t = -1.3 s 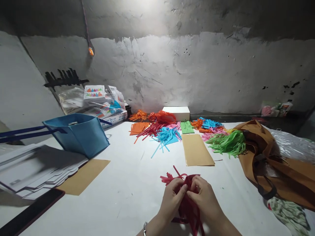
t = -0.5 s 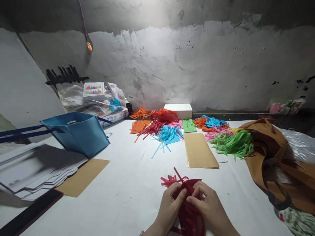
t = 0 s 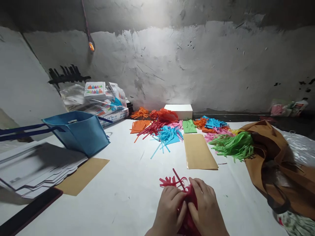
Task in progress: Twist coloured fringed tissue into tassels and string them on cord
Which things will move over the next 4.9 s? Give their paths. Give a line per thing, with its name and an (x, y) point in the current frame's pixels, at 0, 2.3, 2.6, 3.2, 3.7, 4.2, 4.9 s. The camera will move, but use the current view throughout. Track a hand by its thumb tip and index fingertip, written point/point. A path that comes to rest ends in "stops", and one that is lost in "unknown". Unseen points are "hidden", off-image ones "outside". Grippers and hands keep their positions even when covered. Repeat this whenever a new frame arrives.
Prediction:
dark red folded stack of fringed tissue: (188, 205) (124, 132) stops
red fringed tissue tassel: hidden hidden (199, 195) (206, 193) (187, 220) (195, 217) (197, 221)
left hand: (183, 199)/(188, 200) (193, 181)/(196, 171) (195, 189)/(199, 182) (190, 181)/(198, 167) (153, 227)/(175, 201) outside/(193, 233) (187, 235)/outside

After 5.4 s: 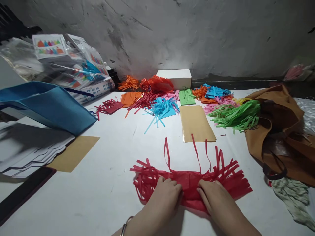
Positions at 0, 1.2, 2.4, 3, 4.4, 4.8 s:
red fringed tissue tassel: (190, 189) (182, 194) (179, 196) (180, 196) (177, 193) (181, 191)
left hand: (175, 194)/(178, 198) (157, 198)/(169, 196) (165, 199)/(171, 203) (173, 188)/(175, 181) (173, 191)/(174, 197) (170, 189)/(172, 194)
right hand: (202, 187)/(201, 197) (200, 208)/(190, 210) (190, 200)/(184, 198) (189, 200)/(180, 197) (186, 192)/(182, 198) (196, 188)/(192, 192)

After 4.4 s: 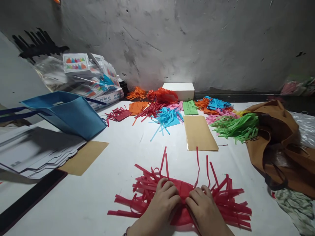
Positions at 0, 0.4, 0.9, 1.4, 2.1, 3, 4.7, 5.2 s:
red fringed tissue tassel: (183, 200) (186, 198) (185, 200) (184, 199) (188, 193) (238, 151) hidden (259, 180)
left hand: (179, 198)/(180, 205) (176, 196)/(178, 201) (179, 197)/(182, 201) (178, 198)/(179, 203) (180, 197)/(181, 201) (184, 191)/(189, 177) (264, 158)/(260, 156) (264, 153)/(263, 152)
right hand: (191, 200)/(188, 206) (202, 196)/(197, 200) (192, 198)/(190, 207) (196, 198)/(189, 203) (196, 190)/(195, 195) (269, 169)/(264, 168) unknown

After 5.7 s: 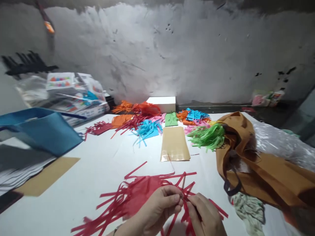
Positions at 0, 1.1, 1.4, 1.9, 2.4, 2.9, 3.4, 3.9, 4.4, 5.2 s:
red fringed tissue tassel: (188, 208) (180, 230) (180, 231) (181, 232) (182, 230) (184, 230) (184, 229) (186, 232) (90, 226) (93, 181)
red fringed tissue tassel: (142, 194) (142, 194) (142, 194) (142, 194) (142, 194) (142, 194) (142, 194) (142, 194) (136, 199) (151, 216)
left hand: (182, 198)/(180, 195) outside outside outside outside outside (147, 234)/outside outside (50, 197)/(44, 204) (135, 224)/(151, 210)
right hand: (191, 204)/(186, 202) outside outside outside outside outside (157, 235)/outside outside (156, 220)/(147, 204) (169, 233)/(156, 228)

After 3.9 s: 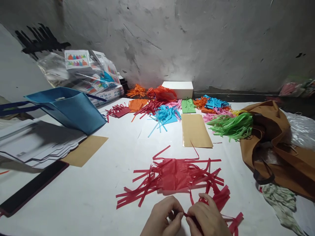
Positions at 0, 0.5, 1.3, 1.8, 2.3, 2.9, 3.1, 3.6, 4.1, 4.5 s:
red fringed tissue tassel: (214, 206) (131, 191) (126, 156) stops
red fringed tissue tassel: (175, 175) (172, 176) (184, 191) (183, 186) (181, 188) (184, 188) (184, 187) (181, 186) (182, 194) (182, 193)
left hand: (179, 216)/(181, 220) (102, 167)/(97, 172) (166, 194)/(179, 185) (172, 210)/(182, 194) (173, 201)/(181, 195) (169, 188)/(173, 193) (172, 181)/(174, 186) (174, 180)/(176, 179) (174, 198)/(177, 201) (172, 185)/(170, 192)
right hand: (192, 214)/(188, 221) (191, 194)/(182, 181) (204, 205)/(190, 200) (194, 204)/(183, 198) (247, 195)/(243, 182) (195, 189)/(191, 192) (195, 183)/(190, 181) (190, 195)/(181, 191) (195, 200)/(185, 200) (194, 189)/(195, 196)

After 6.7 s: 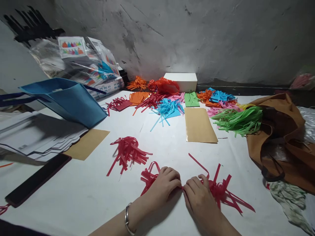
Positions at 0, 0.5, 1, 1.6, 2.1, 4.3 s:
red fringed tissue tassel: (183, 187) (185, 192) (186, 191) (191, 192) (221, 195) hidden
left hand: (178, 186)/(181, 190) (177, 191)/(179, 195) (173, 189)/(178, 192) (189, 194)/(192, 199) (228, 182)/(219, 188) (203, 176)/(199, 182)
right hand: (188, 188)/(184, 194) (202, 192)/(194, 194) (198, 187)/(192, 191) (200, 195)/(191, 195) (223, 184)/(223, 181) unknown

